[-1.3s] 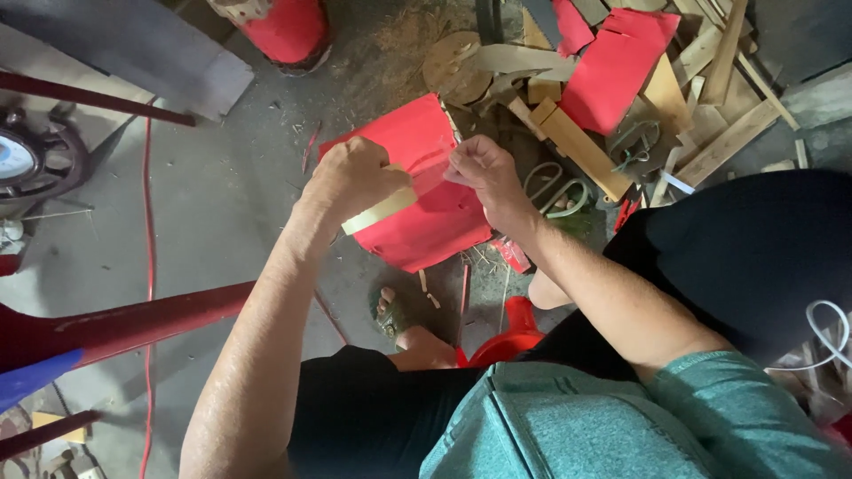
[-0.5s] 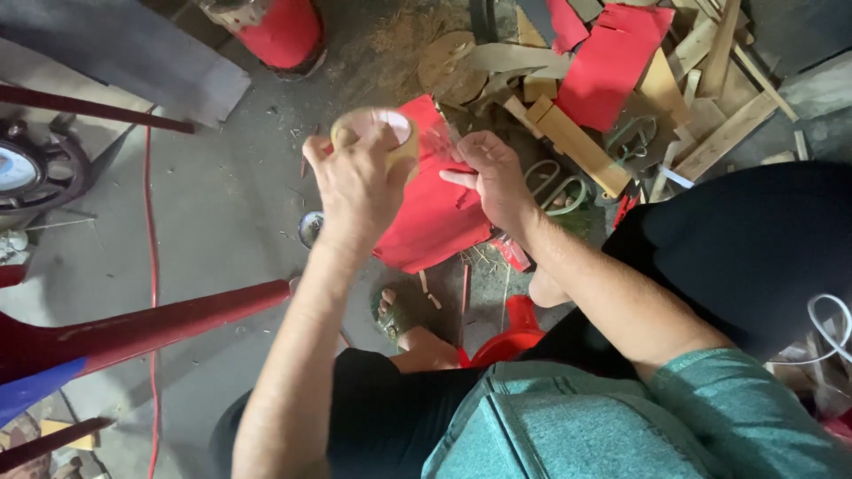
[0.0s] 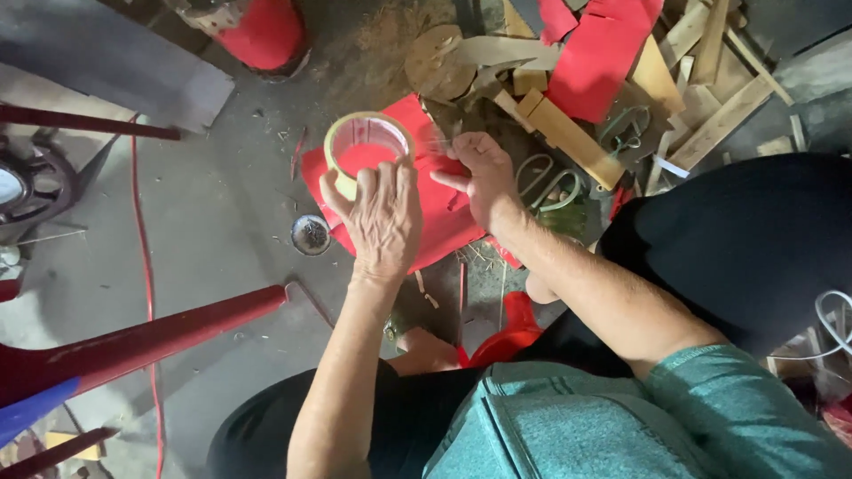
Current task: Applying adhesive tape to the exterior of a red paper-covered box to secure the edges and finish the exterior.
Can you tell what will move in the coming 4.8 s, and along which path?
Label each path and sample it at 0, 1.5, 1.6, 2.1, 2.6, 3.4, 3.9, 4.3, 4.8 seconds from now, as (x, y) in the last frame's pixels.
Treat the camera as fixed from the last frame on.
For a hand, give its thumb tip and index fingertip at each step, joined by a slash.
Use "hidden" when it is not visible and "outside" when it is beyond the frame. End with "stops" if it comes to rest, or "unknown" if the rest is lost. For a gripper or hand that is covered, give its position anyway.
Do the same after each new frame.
roll of clear adhesive tape: (367, 152) (381, 169) (383, 168) (382, 176) (373, 175) (399, 192) (401, 189) (388, 190) (379, 196)
left hand: (390, 177)/(401, 163) (440, 150)/(433, 147) (453, 150)/(441, 145) (437, 149)/(430, 156) (433, 150)/(418, 153) (423, 159)/(396, 170) (434, 175)/(406, 180) (421, 181)/(394, 183) (412, 184)/(385, 185)
right hand: (456, 142)/(457, 146) (464, 147)/(466, 146) (468, 154)/(466, 150) (459, 173)/(452, 170) (457, 183)/(445, 178) (436, 170)/(432, 171) (437, 175)/(432, 167) (436, 170)/(432, 164) (439, 163)/(443, 137)

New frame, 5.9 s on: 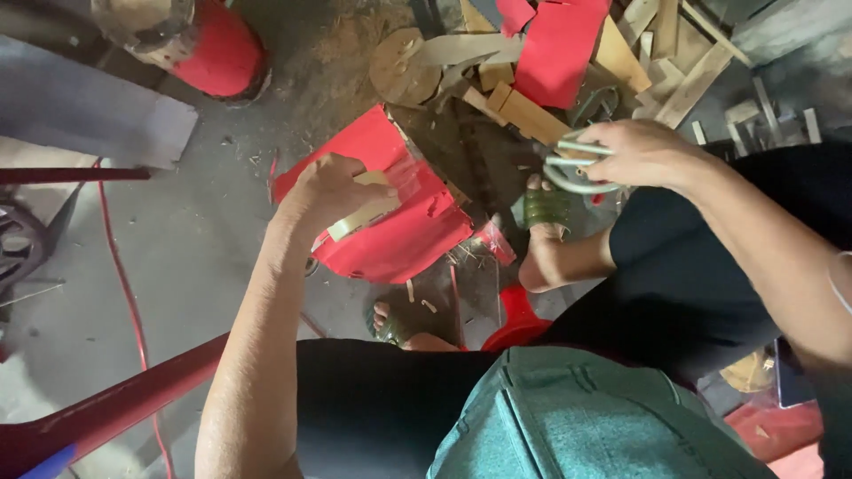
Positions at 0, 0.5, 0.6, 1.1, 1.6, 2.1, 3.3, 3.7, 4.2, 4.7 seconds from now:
scissors with pale green handles: (578, 165) (520, 228) (512, 240) (474, 254) (457, 236) (452, 230) (447, 227) (446, 224) (447, 222) (470, 226)
right hand: (588, 179)/(577, 148) (528, 253)/(509, 225) (499, 250)/(501, 233) (477, 244)/(461, 279) (448, 224)/(440, 260) (443, 218)/(440, 256) (437, 215)/(437, 254) (435, 214)/(439, 250) (436, 218)/(444, 251) (462, 229)/(469, 258)

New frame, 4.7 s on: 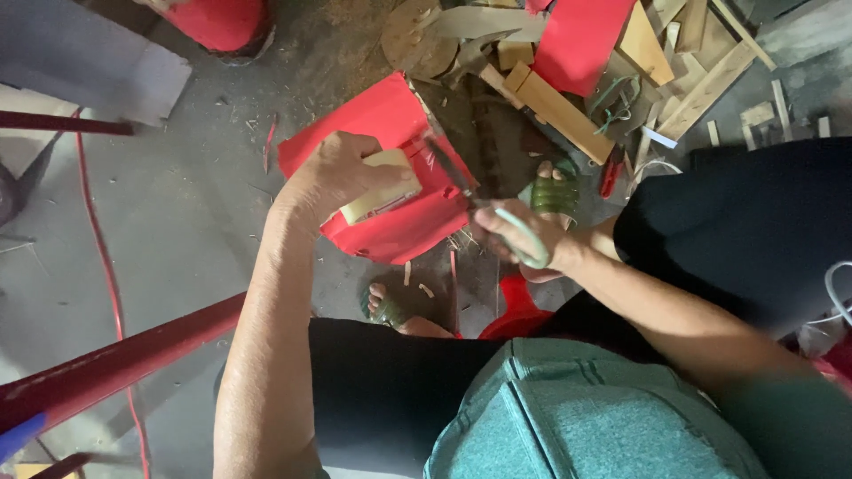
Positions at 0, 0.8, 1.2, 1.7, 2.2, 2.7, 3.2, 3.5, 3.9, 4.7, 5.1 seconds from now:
roll of clear adhesive tape: (379, 188) (208, 122) (231, 156) (239, 160) (149, 214) (258, 247) (337, 271) (334, 264) (328, 268) (344, 284) (354, 281)
scissors with pale green handles: (485, 209) (539, 151) stops
red paper-covered box: (379, 170) (379, 170) (368, 174) (368, 174) (357, 184) (379, 184) (378, 181) (379, 179) (374, 180) (382, 170) (392, 170)
left hand: (400, 180)/(385, 181) (225, 126)/(210, 125) (245, 147)/(197, 145) (265, 156)/(252, 164) (167, 221)/(162, 220) (269, 272)/(267, 267) (335, 240)/(325, 235) (326, 235)/(323, 233) (324, 226)/(323, 227) (338, 236)/(340, 233) (350, 235)/(356, 239)
right hand: (478, 211)/(481, 242) (463, 175)/(470, 108) (417, 213)/(419, 135) (394, 224)/(396, 148) (384, 171)/(377, 136) (421, 106)/(422, 142) (424, 103)/(431, 140) (438, 108)/(443, 141) (414, 106)/(424, 144) (404, 108)/(429, 119) (342, 176)/(338, 105)

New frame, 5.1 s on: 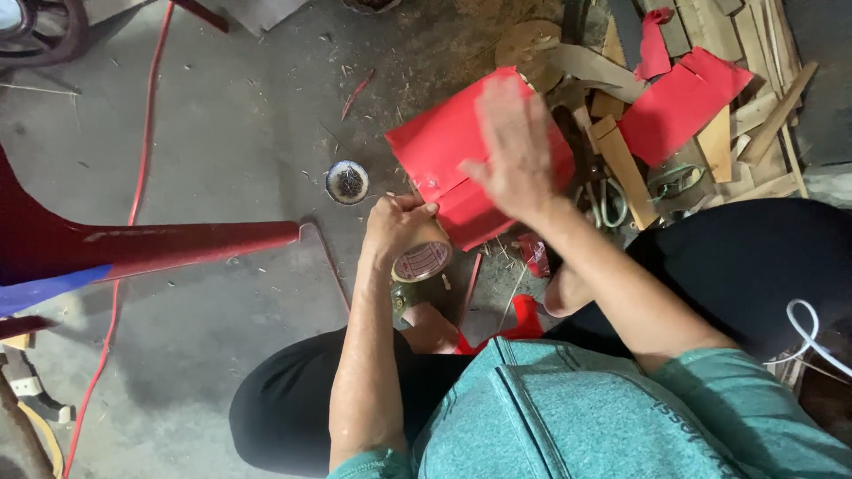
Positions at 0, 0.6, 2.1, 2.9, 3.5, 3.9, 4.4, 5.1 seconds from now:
roll of clear adhesive tape: (419, 250) (418, 253) (397, 242) (360, 255) (422, 256) (401, 265) (376, 266) (414, 250)
left hand: (434, 208)/(433, 214) (437, 212)/(435, 211) (392, 253)/(339, 215) (353, 255)/(307, 242) (414, 280)/(373, 229) (395, 280)/(341, 230) (381, 258)/(341, 220) (409, 244)/(403, 216)
right hand: (456, 155)/(485, 94) (472, 152)/(489, 101) (449, 211)/(441, 167) (468, 201)/(454, 178) (435, 211)/(433, 192) (407, 214)/(411, 211) (415, 222)/(420, 223) (463, 197)/(467, 196)

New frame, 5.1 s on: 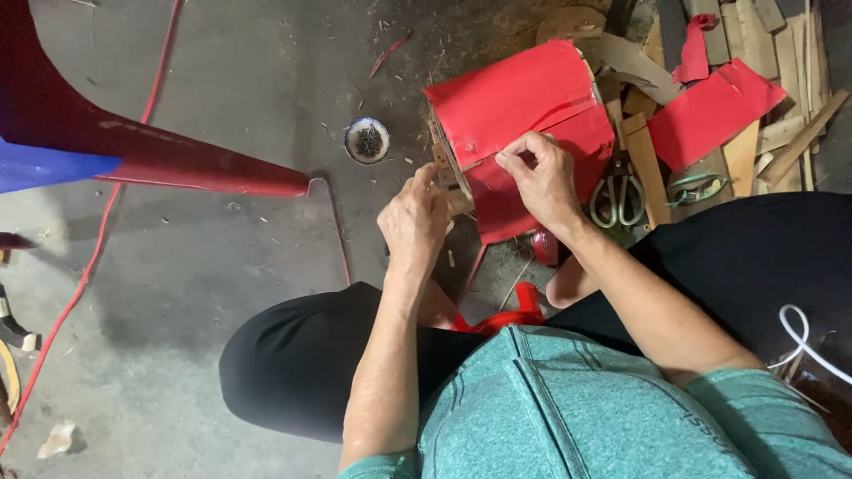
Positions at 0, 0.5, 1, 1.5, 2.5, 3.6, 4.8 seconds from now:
scissors with pale green handles: (618, 189) (618, 189) (618, 189) (618, 189) (618, 189) (608, 191) (482, 268)
left hand: (437, 197)/(435, 167) (430, 185)/(435, 170) (430, 173)/(434, 168) (433, 171)/(444, 155) (441, 177)/(446, 161) (445, 168)/(447, 157) (438, 170)/(430, 176)
right hand: (498, 157)/(503, 157) (495, 155)/(500, 157) (492, 158)/(499, 160) (488, 161)/(502, 158) (497, 169)/(491, 143) (602, 210)/(620, 198) (473, 272)/(488, 285)

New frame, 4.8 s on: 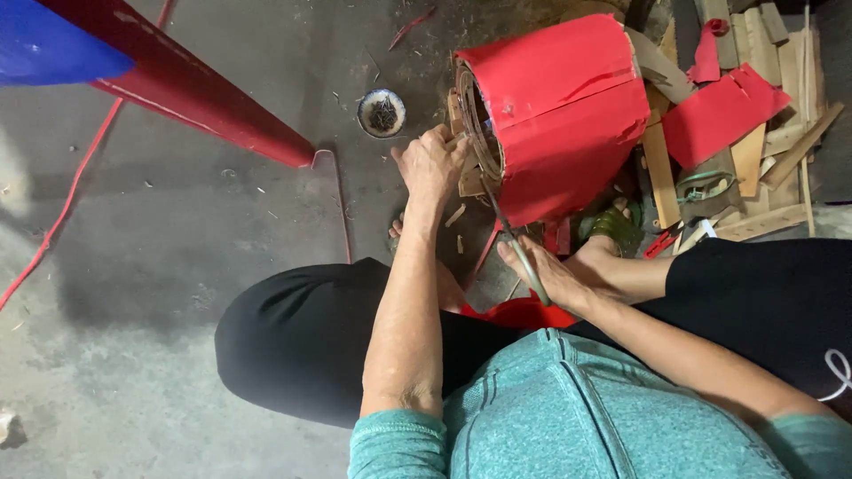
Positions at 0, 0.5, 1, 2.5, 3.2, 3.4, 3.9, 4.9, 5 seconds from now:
scissors with pale green handles: (513, 239) (499, 209) (499, 205) (520, 252) (656, 100) (653, 98) (655, 100) (690, 144) (690, 144)
red paper-covered box: (551, 117) (551, 117) (551, 117) (551, 117) (550, 115) (547, 113) (546, 117) (533, 120) (536, 118)
left hand: (468, 139)/(456, 146) (466, 142)/(453, 148) (465, 142)/(454, 147) (415, 190)/(412, 187) (535, 166)/(493, 140) (551, 151)/(505, 127) (520, 123)/(519, 125) (494, 135)/(490, 138) (495, 134)/(490, 137)
right hand: (500, 245)/(510, 264) (477, 208)/(500, 223) (478, 207)/(498, 221) (504, 268)/(514, 246) (621, 103)/(656, 112) (619, 103)/(654, 112) (617, 107)/(658, 120) (590, 119)/(628, 67) (583, 122)/(629, 64)

